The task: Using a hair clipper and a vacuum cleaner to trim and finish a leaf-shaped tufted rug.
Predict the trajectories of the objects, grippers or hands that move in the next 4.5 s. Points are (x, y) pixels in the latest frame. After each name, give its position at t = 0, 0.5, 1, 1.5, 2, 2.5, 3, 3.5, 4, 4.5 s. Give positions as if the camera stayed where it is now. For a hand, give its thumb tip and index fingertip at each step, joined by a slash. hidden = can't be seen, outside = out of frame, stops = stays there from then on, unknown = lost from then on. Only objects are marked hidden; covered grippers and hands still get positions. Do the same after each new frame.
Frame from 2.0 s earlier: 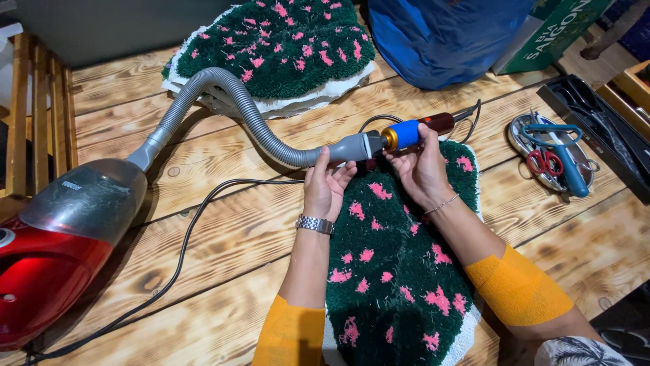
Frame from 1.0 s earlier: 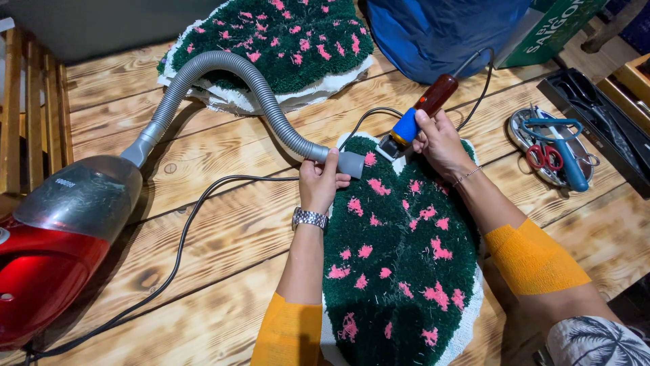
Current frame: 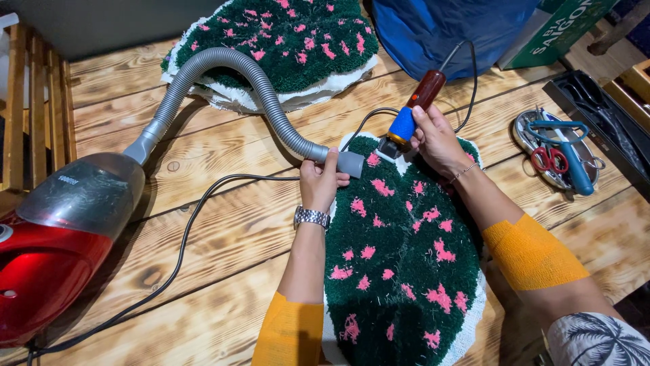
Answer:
blue and maroon hair clipper: (410, 115) (409, 122) (420, 126) (412, 133) (418, 133) (420, 123) (416, 119) (414, 116) stops
left hand: (335, 148)/(334, 155) (334, 147)/(334, 155) (334, 147)/(334, 156) (334, 148)/(334, 155) (332, 148)/(332, 156) (329, 147)/(331, 154) (326, 144)/(329, 153) stops
right hand: (416, 109)/(408, 108) (416, 115)/(407, 114) (428, 117)/(422, 118) (420, 125)/(414, 122) (423, 126)/(422, 123) (424, 114)/(423, 115) (421, 110)/(420, 111) (418, 106)/(416, 105) (410, 108)/(409, 110) (414, 105)/(413, 106)

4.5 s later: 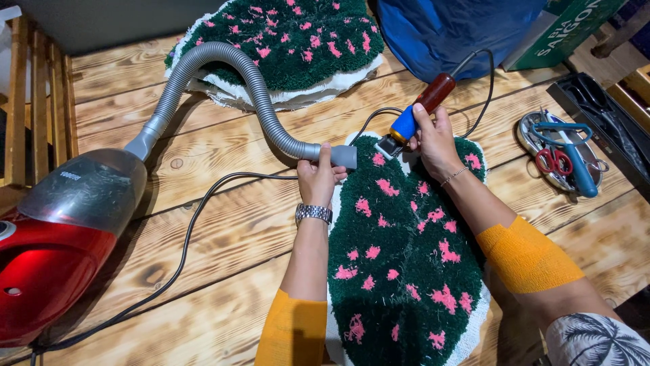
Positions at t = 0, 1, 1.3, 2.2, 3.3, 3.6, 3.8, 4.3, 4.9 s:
blue and maroon hair clipper: (413, 116) (397, 107) (402, 103) (393, 107) (379, 106) (376, 107) (377, 107) (371, 117) (375, 117)
right hand: (419, 105)/(418, 106) (401, 97)/(393, 97) (405, 93)/(398, 94) (397, 96)/(389, 95) (379, 96)/(376, 93) (374, 97)/(371, 94) (376, 96)/(375, 91) (368, 108)/(366, 103) (372, 111)/(371, 105)

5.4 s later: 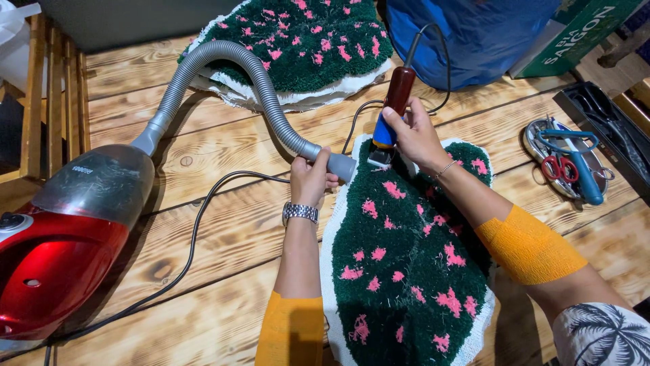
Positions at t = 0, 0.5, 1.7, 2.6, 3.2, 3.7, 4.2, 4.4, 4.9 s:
blue and maroon hair clipper: (391, 118) (397, 123) (425, 130) (440, 140) (432, 138) (425, 137) (430, 140) (454, 157) (472, 196)
grey vacuum hose nozzle: (333, 163) (335, 163) (349, 155) (353, 160) (355, 162) (354, 163) (353, 163) (362, 168) (368, 194)
left hand: (328, 145)/(325, 156) (330, 148)/(331, 159) (349, 146)/(347, 151) (350, 148)/(348, 157) (352, 149)/(349, 157) (352, 149)/(348, 157) (352, 151)/(349, 160) (358, 156)/(355, 166) (366, 182)/(357, 185)
right hand: (388, 110)/(391, 106) (395, 114)/(398, 115) (417, 125)/(425, 123) (446, 128)/(448, 127) (435, 127)/(437, 126) (429, 127)/(431, 125) (435, 131)/(437, 130) (462, 145)/(460, 153) (465, 202)/(469, 189)

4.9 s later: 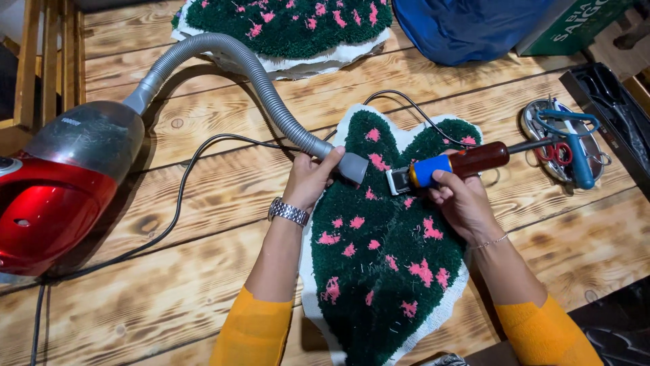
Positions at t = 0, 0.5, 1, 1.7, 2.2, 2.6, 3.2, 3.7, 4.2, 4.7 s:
blue and maroon hair clipper: (445, 168) (435, 188) (438, 184) (433, 198) (429, 192) (434, 194) (423, 186) (428, 187) (417, 182) (418, 182)
grey vacuum hose nozzle: (344, 163) (328, 187) (335, 196) (339, 192) (338, 191) (337, 190) (336, 190) (332, 188) (330, 187) (325, 185)
left hand: (341, 150)/(335, 154) (322, 177)/(319, 181) (330, 189)/(328, 190) (332, 184)/(330, 187) (332, 183)/(330, 186) (332, 182)/(329, 185) (330, 181)/(328, 184) (327, 179)/(323, 182) (324, 178)/(321, 181) (319, 176)/(315, 179)
right hand: (438, 173)/(444, 162) (422, 196)/(436, 175) (422, 191)/(434, 173) (414, 203)/(436, 183) (410, 196)/(432, 177) (415, 196)/(438, 179) (405, 188)/(426, 171) (413, 189)/(432, 172) (402, 186)/(420, 168) (404, 186)/(419, 167)

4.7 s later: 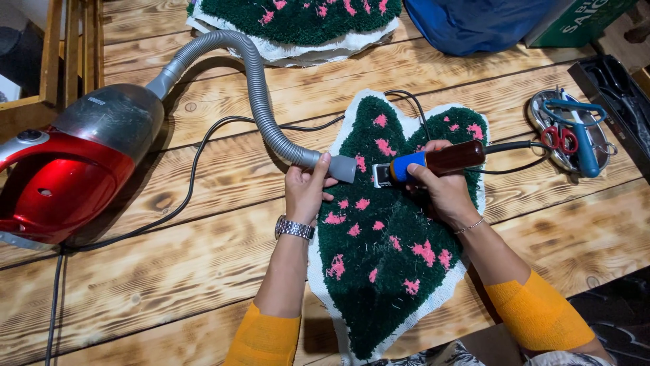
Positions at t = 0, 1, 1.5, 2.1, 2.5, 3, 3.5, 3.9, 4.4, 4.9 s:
blue and maroon hair clipper: (426, 165) (416, 162) (426, 161) (409, 161) (417, 163) (425, 163) (409, 167) (414, 168) (396, 165) (405, 115)
grey vacuum hose nozzle: (333, 166) (329, 163) (329, 165) (330, 166) (328, 164) (329, 166) (331, 168) (322, 165) (316, 165) (316, 158)
left hand: (328, 155)/(323, 160) (322, 152)/(319, 157) (323, 152)/(318, 157) (324, 152)/(321, 158) (321, 151)/(317, 159) (321, 152)/(319, 158) (323, 153)/(321, 159) (315, 151)/(314, 157) (310, 149)/(309, 156) (309, 147)/(306, 155)
right hand: (411, 168)/(427, 149) (401, 167)/(416, 150) (411, 163)/(424, 147) (398, 166)/(410, 150) (405, 165)/(418, 150) (411, 166)/(423, 150) (398, 173)/(411, 156) (401, 173)/(414, 157) (384, 172)/(395, 151) (406, 111)/(402, 113)

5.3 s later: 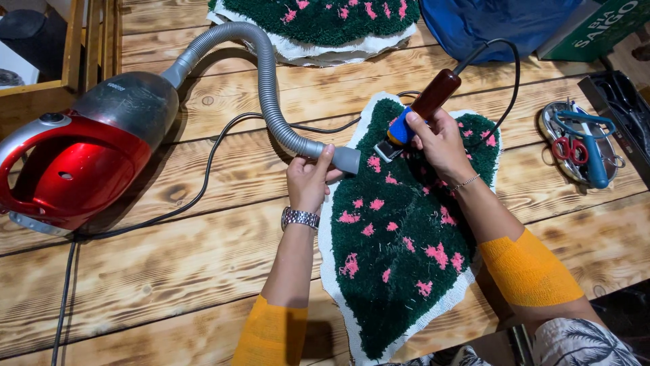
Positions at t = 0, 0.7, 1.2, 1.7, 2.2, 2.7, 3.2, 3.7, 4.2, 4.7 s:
blue and maroon hair clipper: (414, 116) (413, 112) (402, 121) (409, 115) (416, 126) (423, 138) (415, 133) (416, 131) (415, 128) (421, 132)
grey vacuum hose nozzle: (336, 157) (335, 156) (334, 156) (335, 155) (335, 156) (334, 156) (335, 156) (334, 155) (335, 156) (330, 144)
left hand: (331, 147)/(327, 153) (331, 146)/(325, 153) (329, 146)/(325, 152) (329, 146)/(325, 153) (330, 146)/(326, 153) (330, 146)/(325, 152) (330, 145)/(326, 153) (329, 145)/(325, 153) (330, 145)/(326, 153) (313, 141)/(320, 148)
right hand: (410, 115)/(408, 112) (409, 110)/(403, 109) (400, 119)/(397, 119) (408, 113)/(403, 114) (414, 123)/(413, 120) (418, 134)/(420, 138) (409, 129)/(412, 133) (411, 127)/(414, 126) (410, 123)/(413, 120) (431, 123)/(419, 125)

